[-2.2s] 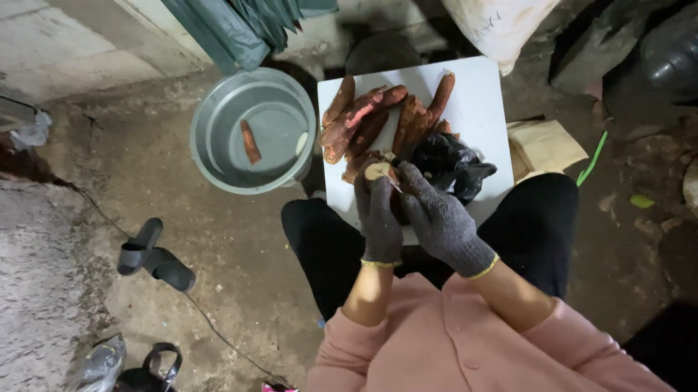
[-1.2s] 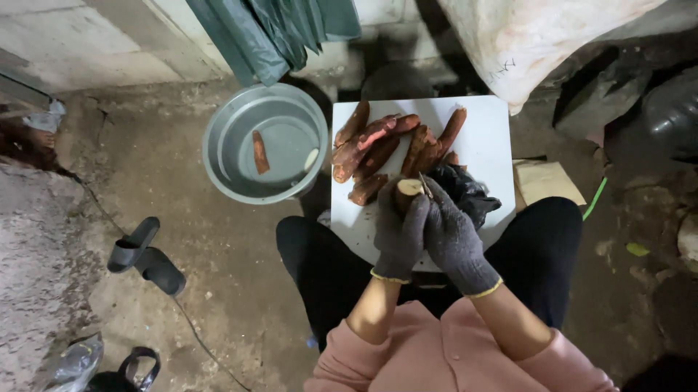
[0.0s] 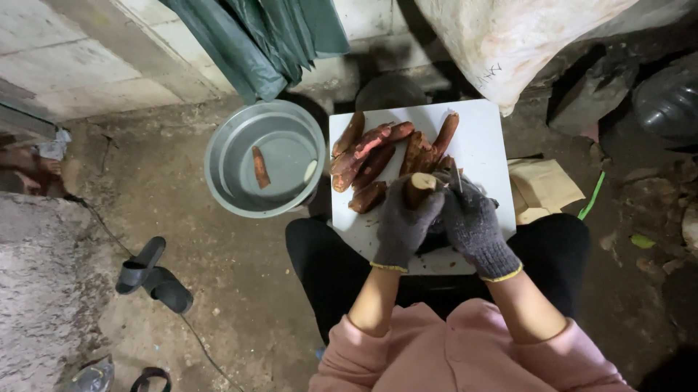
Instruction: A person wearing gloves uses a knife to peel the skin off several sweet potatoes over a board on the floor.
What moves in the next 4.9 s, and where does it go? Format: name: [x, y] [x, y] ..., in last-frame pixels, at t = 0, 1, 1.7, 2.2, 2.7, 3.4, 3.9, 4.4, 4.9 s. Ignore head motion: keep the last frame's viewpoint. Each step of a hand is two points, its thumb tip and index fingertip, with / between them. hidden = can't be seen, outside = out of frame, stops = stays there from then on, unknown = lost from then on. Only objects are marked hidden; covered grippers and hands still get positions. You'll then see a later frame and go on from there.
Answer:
thick cut sweet potato piece: [420, 188] [407, 193] [386, 194] [385, 195] [384, 189] [389, 190] [396, 199] [392, 194] [397, 197]
knife with pink handle: [459, 183] [463, 175] [401, 214] [410, 205] [425, 231] [413, 188] [436, 225] [417, 188] [417, 188]
left hand: [445, 192]/[416, 175] [409, 191]/[392, 181] [373, 179]/[377, 181] [378, 180]/[367, 176] [393, 178]/[374, 174] [408, 176]/[383, 174] [398, 179]/[382, 182] [409, 186]/[393, 181] [420, 184]/[392, 179]
right hand: [432, 179]/[432, 164] [427, 188]/[458, 159] [407, 228]/[405, 215] [411, 216]/[418, 198] [404, 204]/[405, 180] [409, 189]/[399, 181] [413, 194]/[409, 183] [415, 212]/[407, 186] [417, 194]/[415, 181]

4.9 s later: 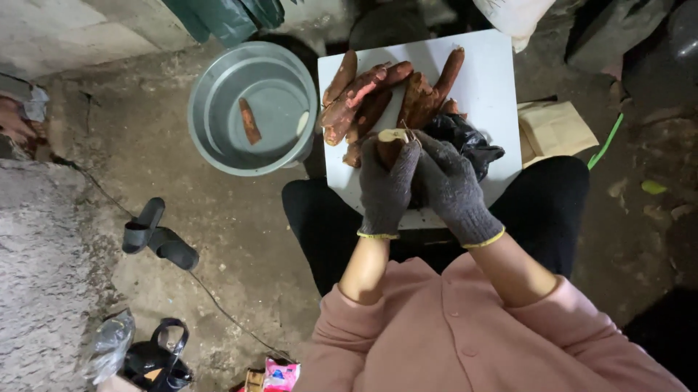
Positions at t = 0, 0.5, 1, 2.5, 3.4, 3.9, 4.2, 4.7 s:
thick cut sweet potato piece: [390, 146] [402, 148] [400, 154] [397, 151] [391, 147] [392, 145] [398, 147] [404, 162]
knife with pink handle: [411, 135] [433, 176] [422, 138] [434, 185] [418, 148] [433, 175] [442, 192] [444, 193]
left hand: [415, 129]/[385, 126] [424, 143]/[396, 126] [422, 147]/[395, 130] [407, 136]/[381, 128] [405, 133]/[378, 131] [404, 141]/[375, 132] [410, 135]/[384, 131] [410, 128]/[393, 127]
right hand: [411, 142]/[410, 126] [415, 135]/[412, 126] [419, 141]/[417, 130] [416, 147]/[409, 142] [415, 157]/[414, 131] [420, 159]/[416, 130] [421, 155]/[414, 145] [433, 162]/[426, 159]

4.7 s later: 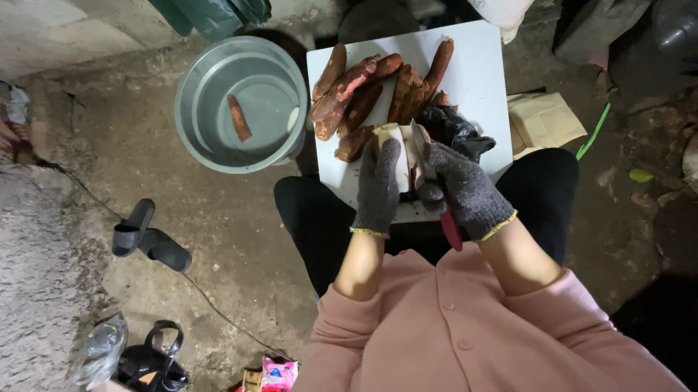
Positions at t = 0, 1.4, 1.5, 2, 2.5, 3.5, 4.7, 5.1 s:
thick cut sweet potato piece: [395, 155] [397, 156] [396, 156] [397, 156] [399, 154] [394, 152] [371, 150] [377, 151]
left hand: [400, 120]/[383, 120] [394, 129]/[379, 127] [394, 127]/[380, 125] [394, 123]/[378, 126] [396, 123]/[384, 124] [396, 126]/[374, 128] [360, 122]/[356, 135] [364, 123]/[357, 131]
right hand: [423, 154]/[416, 152] [427, 155]/[424, 155] [428, 156]/[424, 156] [427, 155]/[424, 159] [425, 153]/[422, 157] [418, 144]/[415, 140] [436, 141]/[418, 143] [413, 151]/[407, 171]

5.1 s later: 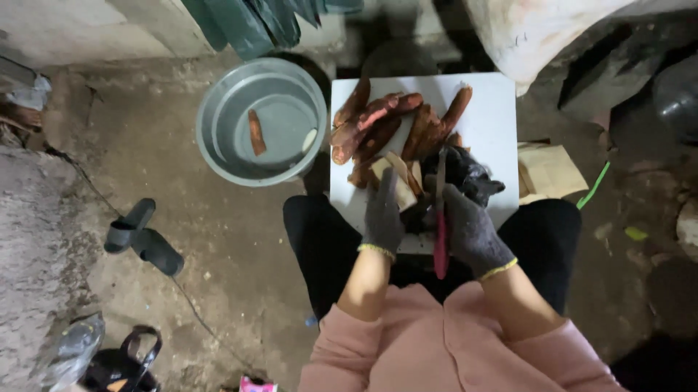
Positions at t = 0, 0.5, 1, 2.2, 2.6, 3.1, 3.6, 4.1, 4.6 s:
thick cut sweet potato piece: [397, 182] [401, 167] [403, 172] [404, 182] [401, 181] [415, 184] [429, 185] [426, 190] [425, 196]
knife with pink handle: [441, 212] [434, 195] [439, 194] [445, 206] [471, 190] [448, 200] [453, 187] [462, 221] [472, 228]
left hand: [390, 155]/[379, 161] [404, 177]/[387, 154] [411, 146]/[372, 140] [406, 173]/[374, 161] [414, 170]/[377, 161] [430, 170]/[399, 153] [447, 186]/[412, 162] [431, 190]/[410, 164] [424, 187]/[409, 165]
right hand: [434, 187]/[423, 204] [440, 207]/[431, 189] [447, 205]/[443, 178] [455, 215]/[445, 193] [468, 204]/[470, 168] [455, 205]/[456, 170] [450, 199]/[446, 175] [461, 197]/[454, 206] [472, 201]/[466, 228]

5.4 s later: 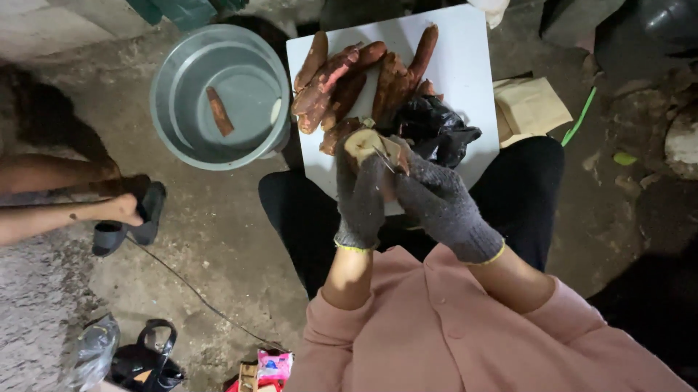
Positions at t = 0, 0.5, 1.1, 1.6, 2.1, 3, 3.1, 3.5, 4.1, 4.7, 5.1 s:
thick cut sweet potato piece: [369, 158] [375, 155] [373, 157] [370, 156] [372, 156] [380, 160] [378, 160] [370, 150] [376, 155] [352, 159] [348, 163]
knife with pink handle: [388, 166] [400, 154] [414, 190] [425, 221] [420, 205] [434, 203] [430, 202] [419, 201] [419, 202] [384, 186] [382, 191]
left hand: [371, 150]/[352, 128] [375, 155]/[361, 132] [362, 144]/[352, 125] [377, 139]/[345, 121] [376, 151]/[358, 129] [370, 131]/[348, 118] [367, 133]/[349, 119] [369, 135]/[351, 117] [382, 131]/[400, 139] [342, 139]/[364, 125] [337, 144]/[352, 129]
right hand: [392, 176]/[384, 168] [397, 154]/[386, 146] [401, 176]/[393, 156] [408, 177]/[392, 145] [403, 175]/[390, 155] [416, 167]/[407, 168] [415, 168]/[406, 169] [402, 168]/[388, 151] [402, 161]/[393, 165] [389, 190]/[378, 153] [392, 195]/[376, 179]

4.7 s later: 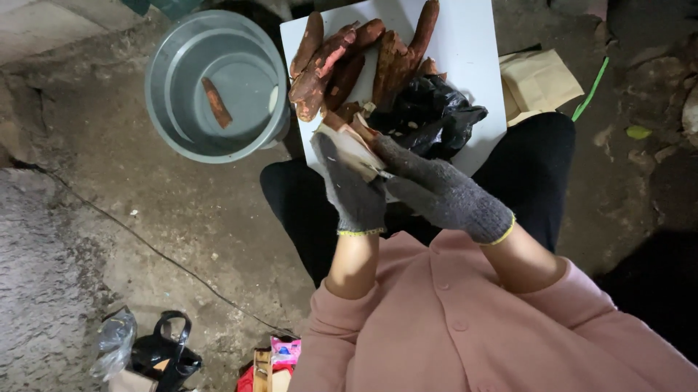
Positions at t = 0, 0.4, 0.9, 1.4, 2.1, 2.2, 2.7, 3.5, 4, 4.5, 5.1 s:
thick cut sweet potato piece: [351, 147] [347, 151] [351, 146] [366, 129] [373, 132] [374, 132] [376, 134] [373, 131] [393, 138] [393, 135] [382, 143]
knife with pink handle: [385, 174] [383, 180] [387, 169] [424, 188] [424, 190] [421, 188] [420, 198] [417, 188] [427, 185] stops
left hand: [340, 127]/[362, 111] [334, 132]/[350, 115] [332, 134]/[343, 114] [347, 111]/[335, 109] [345, 119]/[347, 100] [348, 114]/[348, 100] [365, 138]/[348, 113] [367, 111]/[350, 89] [397, 116]/[376, 98] [408, 123]/[382, 107] [376, 129]/[367, 110]
right hand: [390, 178]/[378, 140] [394, 184]/[376, 167] [395, 175]/[384, 135] [407, 165]/[415, 179] [409, 169]/[396, 160] [412, 170]/[403, 181] [403, 166]/[411, 196] [402, 158]/[402, 180] [418, 149]/[416, 169] [414, 147]/[415, 167] [412, 147]/[416, 174]

